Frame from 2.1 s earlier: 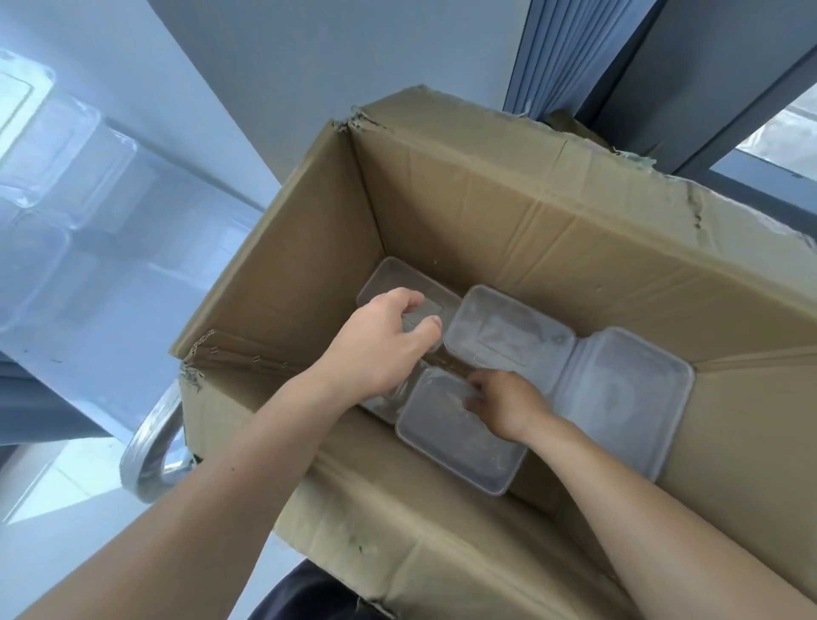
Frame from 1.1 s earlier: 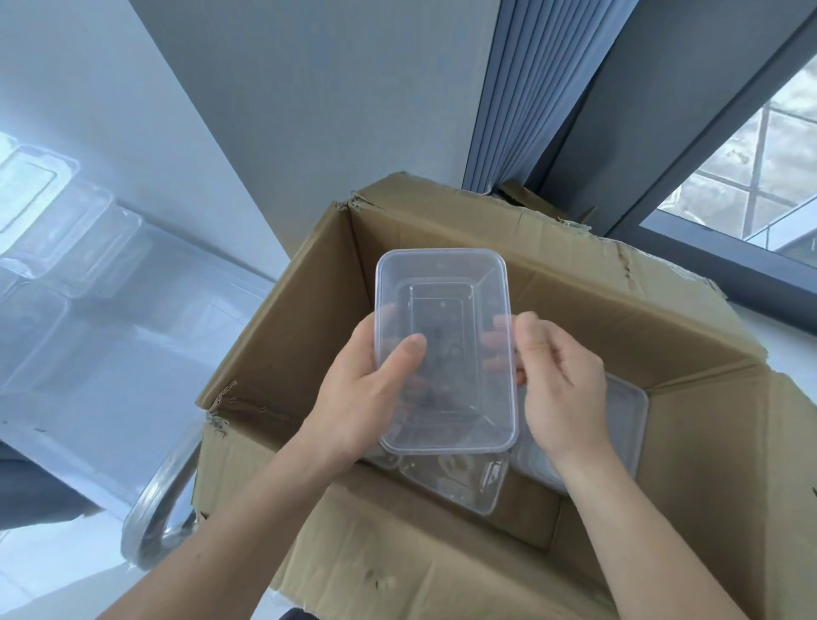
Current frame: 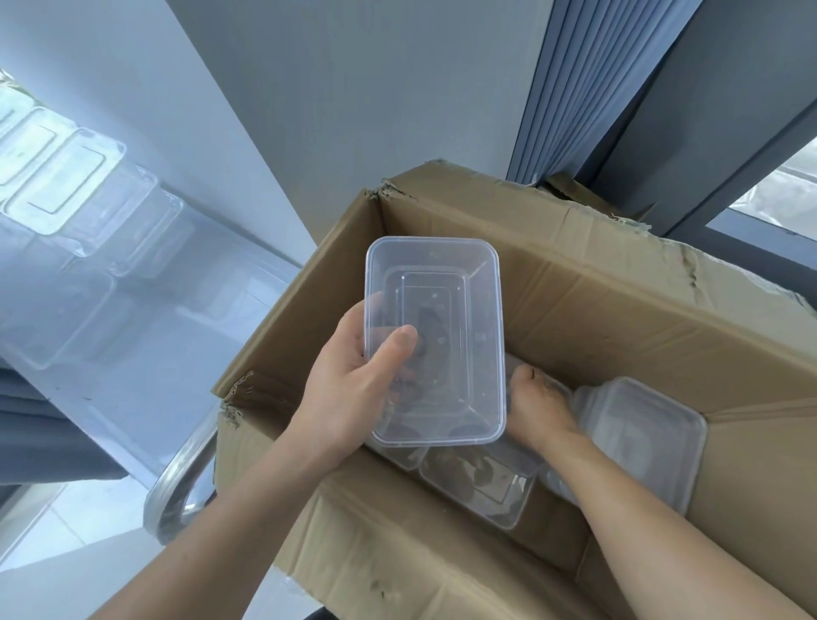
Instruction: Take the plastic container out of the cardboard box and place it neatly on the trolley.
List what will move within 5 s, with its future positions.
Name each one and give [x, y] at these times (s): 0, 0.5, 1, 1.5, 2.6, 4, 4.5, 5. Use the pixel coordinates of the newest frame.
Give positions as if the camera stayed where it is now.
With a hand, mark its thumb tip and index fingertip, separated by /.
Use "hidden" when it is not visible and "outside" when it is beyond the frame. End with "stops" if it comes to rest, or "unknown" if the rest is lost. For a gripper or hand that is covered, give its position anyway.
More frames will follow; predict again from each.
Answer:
clear plastic container: [434, 340] [334, 366] outside outside outside outside outside outside
clear plastic container: [521, 407] [504, 393] [174, 613] outside outside outside outside [18, 296]
left hand: [413, 327]/[419, 302] [294, 358]/[297, 336] outside outside outside outside outside outside
right hand: [489, 409]/[519, 382] [510, 372]/[527, 361] [221, 615]/[218, 547] outside outside outside outside [28, 301]/[17, 314]

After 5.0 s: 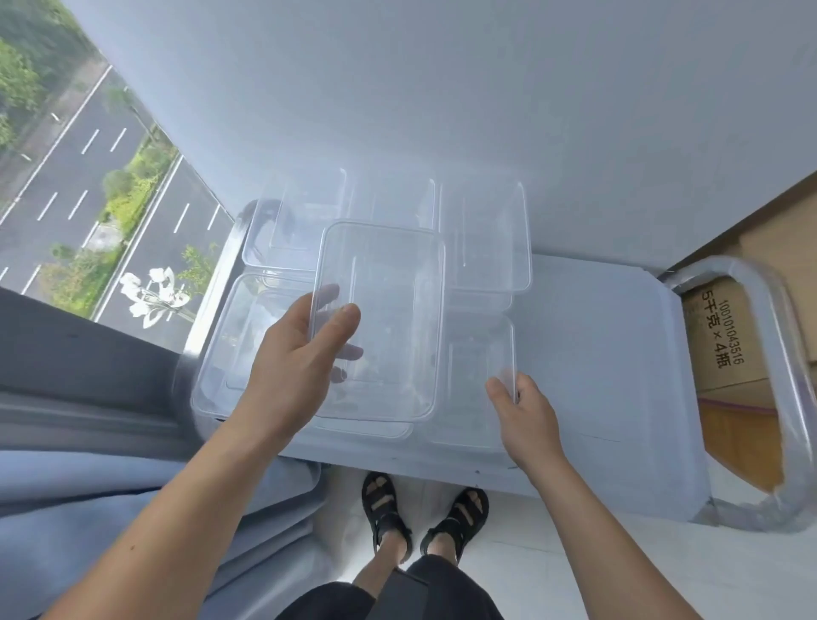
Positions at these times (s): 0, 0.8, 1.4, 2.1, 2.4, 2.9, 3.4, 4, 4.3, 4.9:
clear plastic container: [377, 321] [487, 352] [476, 365] [476, 369] [476, 365] [469, 354] stops
left hand: [354, 308]/[343, 284] [468, 338]/[443, 318] [449, 396]/[429, 365] [441, 397]/[430, 372] [444, 402]/[432, 371] [600, 468]/[561, 373] outside outside outside outside
right hand: [492, 378]/[496, 395] [525, 343]/[520, 334] [506, 357]/[507, 374] [503, 361]/[508, 375] [516, 363]/[520, 356] [662, 443]/[675, 402] outside outside outside outside

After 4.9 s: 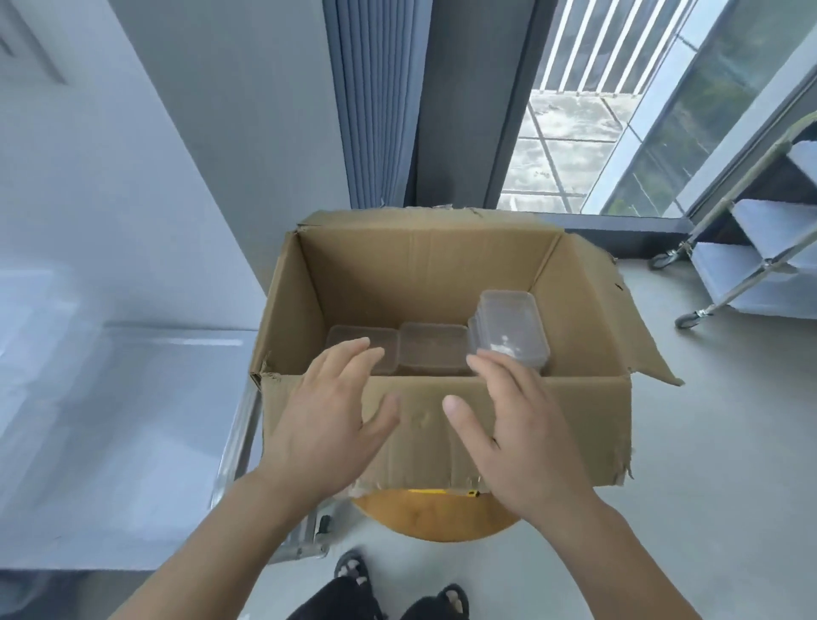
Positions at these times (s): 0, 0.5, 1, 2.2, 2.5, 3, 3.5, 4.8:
clear plastic container: hidden [430, 383] [430, 383] [438, 405] [445, 377] [356, 269] [305, 258] [335, 253]
clear plastic container: hidden hidden [372, 407] [372, 407] [372, 407] [372, 407] [372, 407] [377, 375]
left hand: [399, 391]/[381, 347] [375, 320]/[360, 289] [364, 310]/[342, 292] [364, 325]/[347, 314] [365, 319]/[348, 306] [329, 275]/[282, 248] [274, 270]/[270, 263] [311, 265]/[294, 251]
right hand: [455, 396]/[462, 354] [407, 313]/[415, 290] [398, 321]/[394, 301] [431, 375]/[428, 378] [427, 347]/[432, 351] [370, 254]/[365, 252] [365, 339]/[368, 334] [381, 362]/[375, 338]

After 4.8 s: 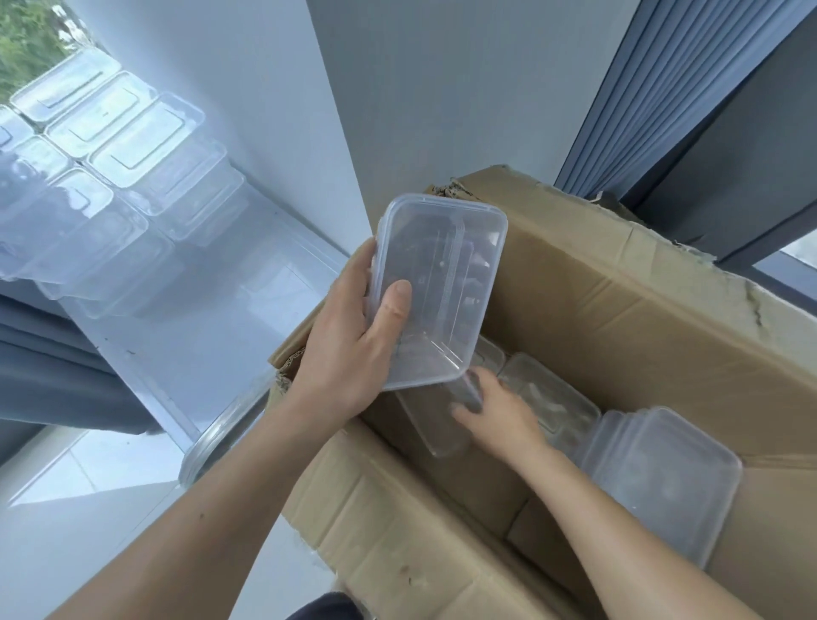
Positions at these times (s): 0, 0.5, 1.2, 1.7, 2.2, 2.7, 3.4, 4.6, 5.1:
clear plastic container: [434, 291] [266, 360] outside outside outside outside outside [113, 92] [108, 100]
clear plastic container: [440, 409] [474, 363] outside outside outside outside [39, 165] [245, 241] [245, 240]
left hand: [401, 278]/[397, 238] [228, 350]/[225, 310] outside outside outside outside outside [88, 74]/[101, 80] [82, 83]/[91, 84]
right hand: [450, 405]/[468, 365] [490, 410]/[513, 369] outside outside outside outside [35, 199]/[30, 162] [230, 253]/[247, 252] [229, 248]/[254, 252]

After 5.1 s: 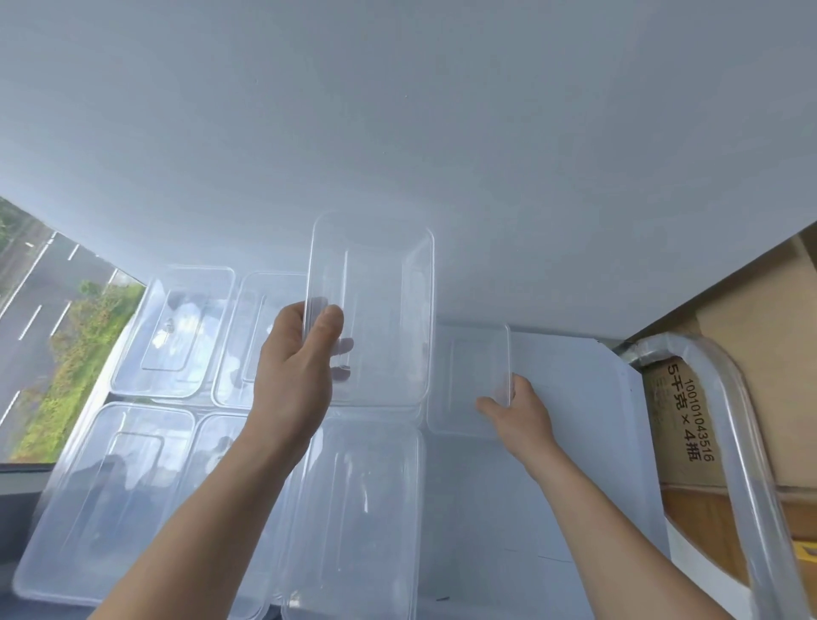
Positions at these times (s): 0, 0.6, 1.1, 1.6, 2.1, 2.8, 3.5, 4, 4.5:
clear plastic container: [370, 311] [480, 345] [481, 368] [475, 370] [474, 370] [477, 363] stops
left hand: [330, 307]/[334, 303] [438, 339]/[442, 334] [417, 349]/[405, 316] [436, 366]/[423, 335] [417, 375]/[406, 334] [574, 467]/[558, 386] outside outside outside
right hand: [478, 398]/[493, 386] [500, 357]/[518, 317] [498, 372]/[509, 348] [491, 374]/[500, 373] [494, 377]/[520, 357] [677, 514]/[723, 451] outside outside outside

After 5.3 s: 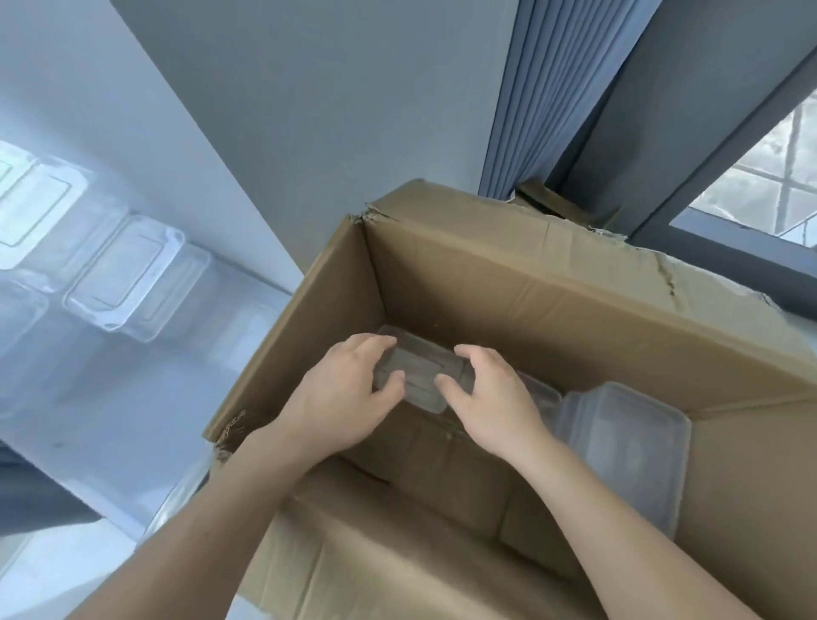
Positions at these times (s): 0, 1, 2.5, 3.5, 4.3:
clear plastic container: [419, 369] [413, 371] [434, 351] [413, 335] [180, 418]
clear plastic container: [526, 400] [526, 400] [504, 401] [479, 413] [455, 414]
left hand: [404, 368]/[394, 330] [399, 369]/[393, 336] [422, 358]/[387, 321] [397, 344]/[367, 304] [107, 475]/[97, 385]
right hand: [437, 371]/[453, 340] [426, 376]/[444, 356] [496, 393]/[513, 372] [471, 391]/[488, 384] [495, 407]/[491, 375]

